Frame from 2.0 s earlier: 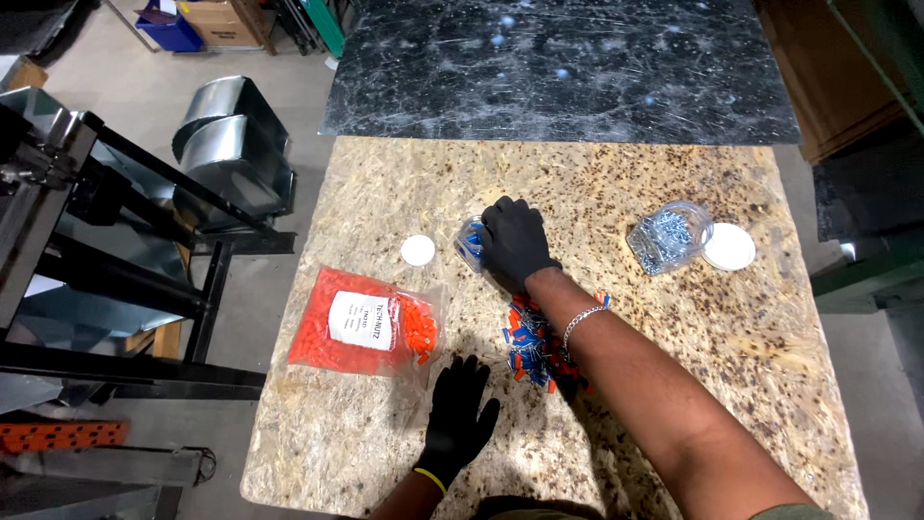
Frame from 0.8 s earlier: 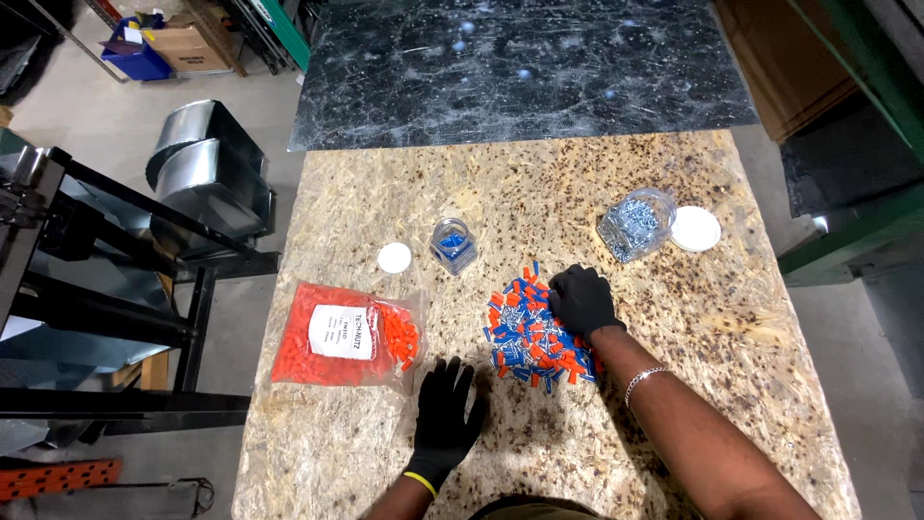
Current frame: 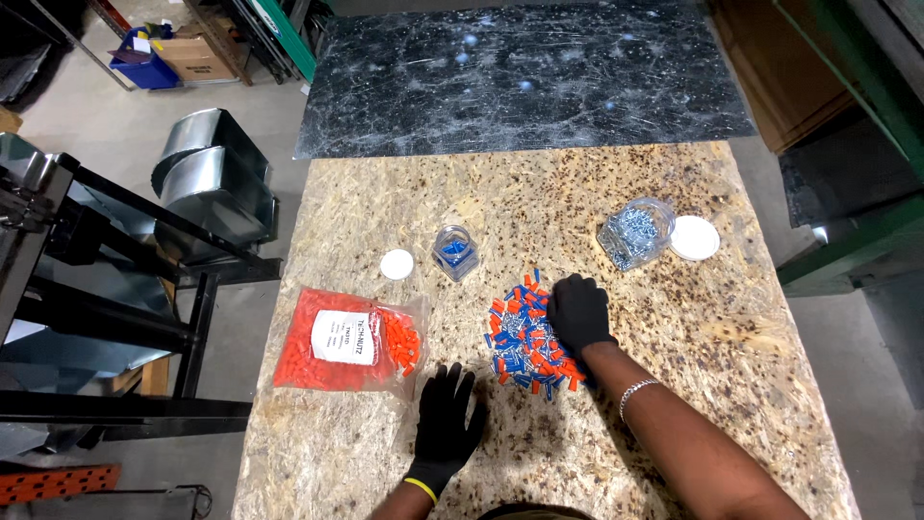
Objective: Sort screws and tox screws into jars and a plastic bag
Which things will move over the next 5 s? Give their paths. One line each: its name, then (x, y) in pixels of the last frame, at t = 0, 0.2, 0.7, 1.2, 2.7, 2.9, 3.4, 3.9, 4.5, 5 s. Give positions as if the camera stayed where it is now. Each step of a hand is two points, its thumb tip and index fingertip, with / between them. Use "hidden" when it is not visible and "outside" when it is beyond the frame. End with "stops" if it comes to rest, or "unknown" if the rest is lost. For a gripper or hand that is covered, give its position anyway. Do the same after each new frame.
blue wall plug: hidden hidden (567, 272) (541, 273) hidden hidden hidden hidden hidden hidden
orange wall plug: hidden hidden hidden hidden hidden hidden (540, 281) (479, 299) hidden hidden
right hand: (553, 297)/(560, 301) (553, 281)/(550, 299) (573, 273)/(556, 267) (543, 272)/(542, 285) (513, 294)/(516, 285) (512, 296)/(515, 287) (532, 285)/(543, 276) (475, 304)/(481, 302) (443, 308)/(438, 311) (561, 300)/(555, 297)

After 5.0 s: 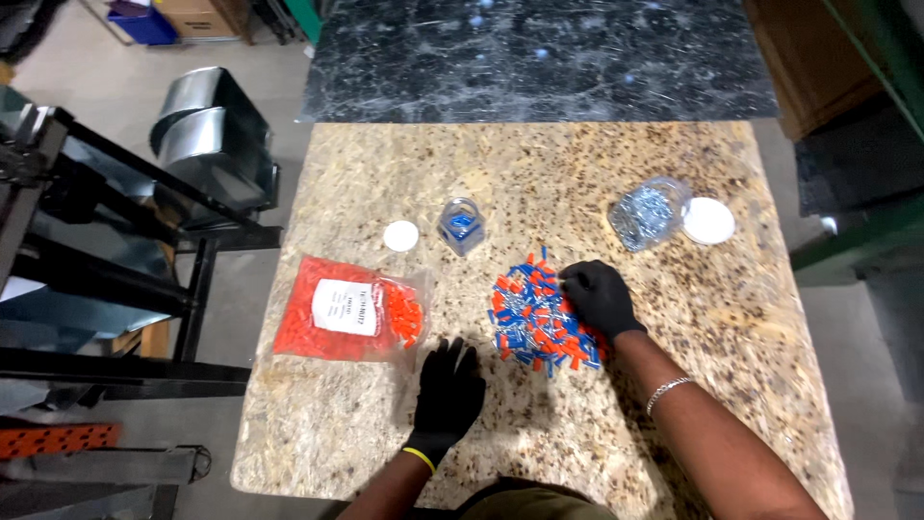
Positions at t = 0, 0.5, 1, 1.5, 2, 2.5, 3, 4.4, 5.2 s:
blue wall plug: hidden hidden hidden (581, 257) (532, 242) hidden hidden hidden hidden
right hand: (569, 277)/(563, 274) (553, 289)/(560, 293) (549, 283)/(558, 288) (581, 264)/(567, 262) (528, 243)/(545, 261) (481, 206)/(481, 210) (567, 242)/(574, 260) (567, 244)/(548, 238) (445, 305)/(444, 314)

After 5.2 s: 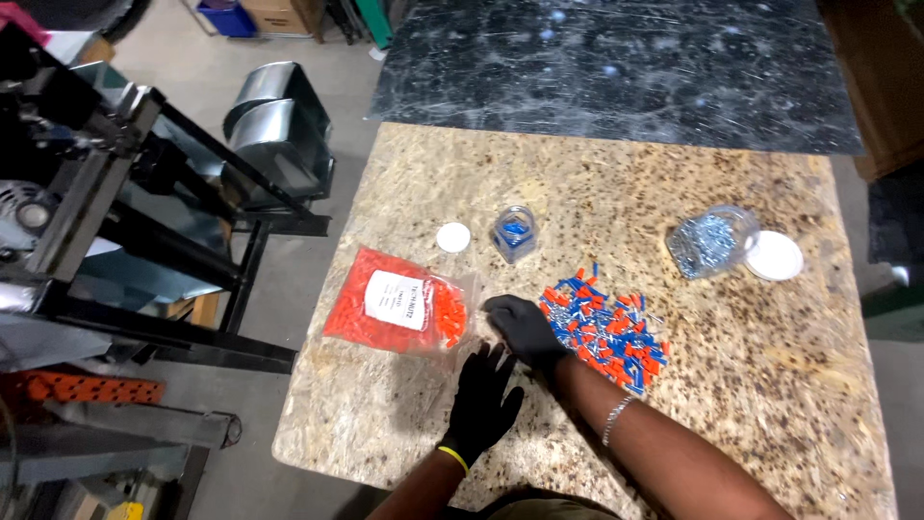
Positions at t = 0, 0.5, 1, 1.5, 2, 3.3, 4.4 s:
left hand: (519, 388)/(512, 356) (517, 388)/(513, 354) (518, 389)/(514, 352) (466, 422)/(459, 392) (400, 389)/(370, 369) stops
right hand: (492, 310)/(490, 319) (642, 299)/(630, 290) (632, 299)/(634, 293) (630, 299)/(636, 303) (641, 294)/(625, 290) (511, 293)/(503, 289) (656, 325)/(661, 342)

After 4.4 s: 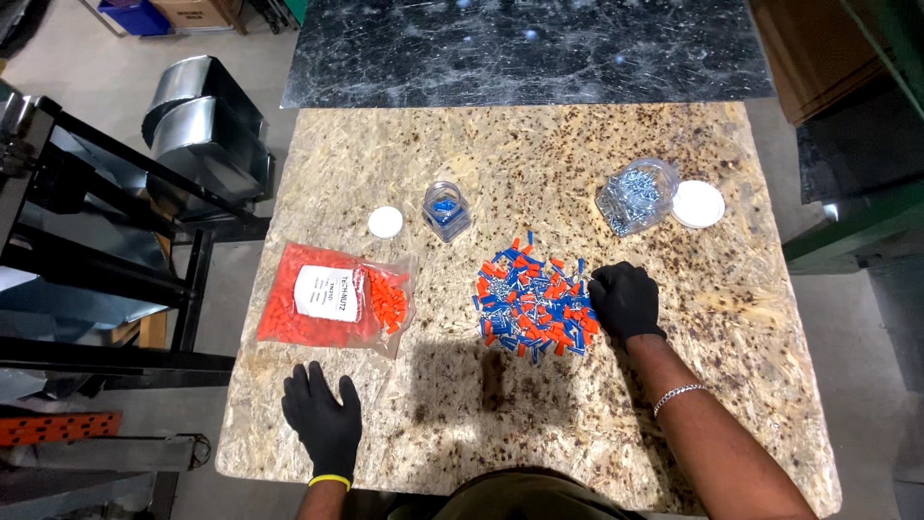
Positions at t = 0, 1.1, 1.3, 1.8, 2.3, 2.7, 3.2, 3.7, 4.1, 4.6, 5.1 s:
blue wall plug: (582, 266) (582, 266) (582, 266) (582, 266) (582, 266) (575, 265) (566, 264) (556, 262) hidden hidden hidden
right hand: (592, 282)/(600, 298) (571, 260)/(559, 265) (585, 242)/(580, 258) (660, 172)/(657, 179) (587, 257)/(576, 250) (586, 266)/(583, 264) (607, 278)/(609, 285) (561, 267)/(543, 267) (516, 268)/(520, 281) (455, 195)/(451, 194) (565, 232)/(561, 233)

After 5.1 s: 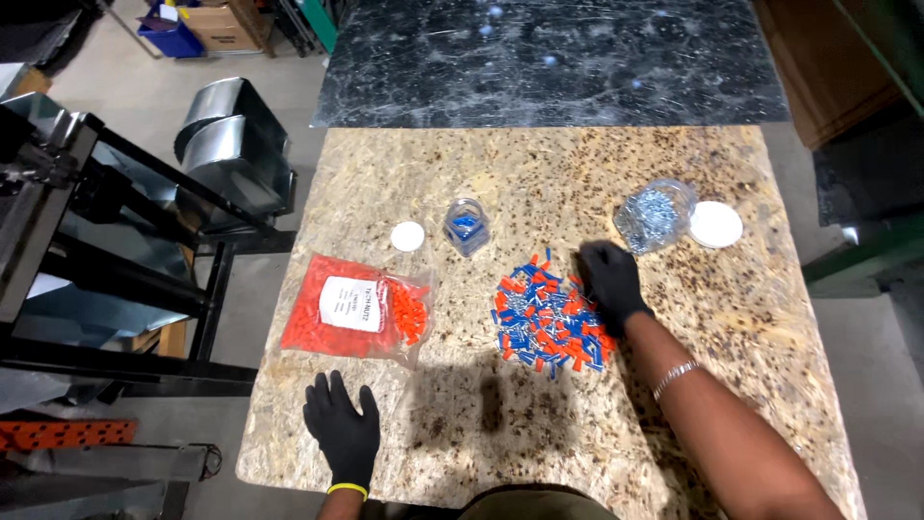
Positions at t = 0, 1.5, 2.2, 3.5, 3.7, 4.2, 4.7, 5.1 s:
orange wall plug: hidden (574, 265) (493, 279) hidden hidden hidden hidden hidden
blue wall plug: hidden hidden hidden hidden hidden hidden (564, 268) (546, 274)
right hand: (582, 251)/(577, 251) (572, 273)/(566, 267) (496, 281)/(494, 280) (582, 277)/(574, 279) (565, 281)/(561, 281) (558, 286)/(563, 285) (569, 273)/(563, 278) (561, 263)/(549, 263)

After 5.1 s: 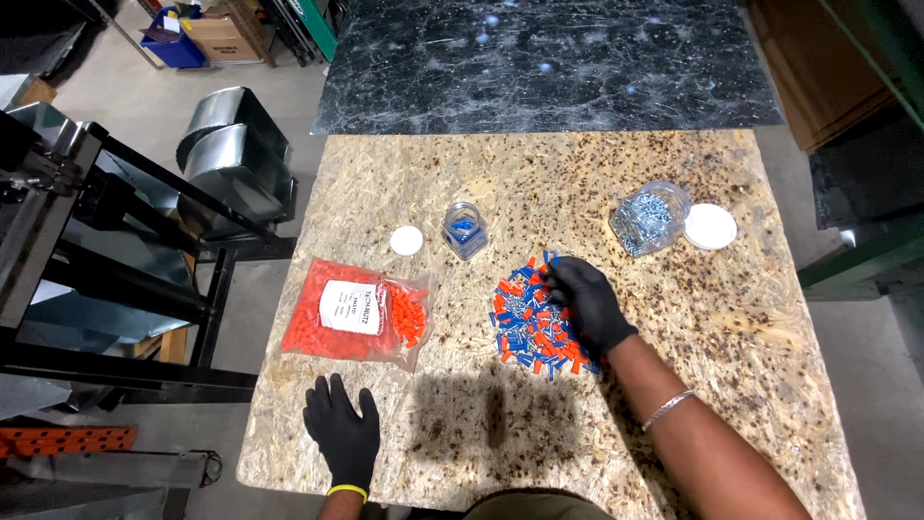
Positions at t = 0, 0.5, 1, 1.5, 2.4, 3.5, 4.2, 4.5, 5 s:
right hand: (560, 266)/(548, 265) (478, 224)/(478, 219) (550, 246)/(546, 243) (550, 262)/(543, 255) (563, 268)/(551, 263) (468, 208)/(461, 200) (557, 278)/(553, 284) (547, 285)/(552, 283) (555, 287)/(560, 289)

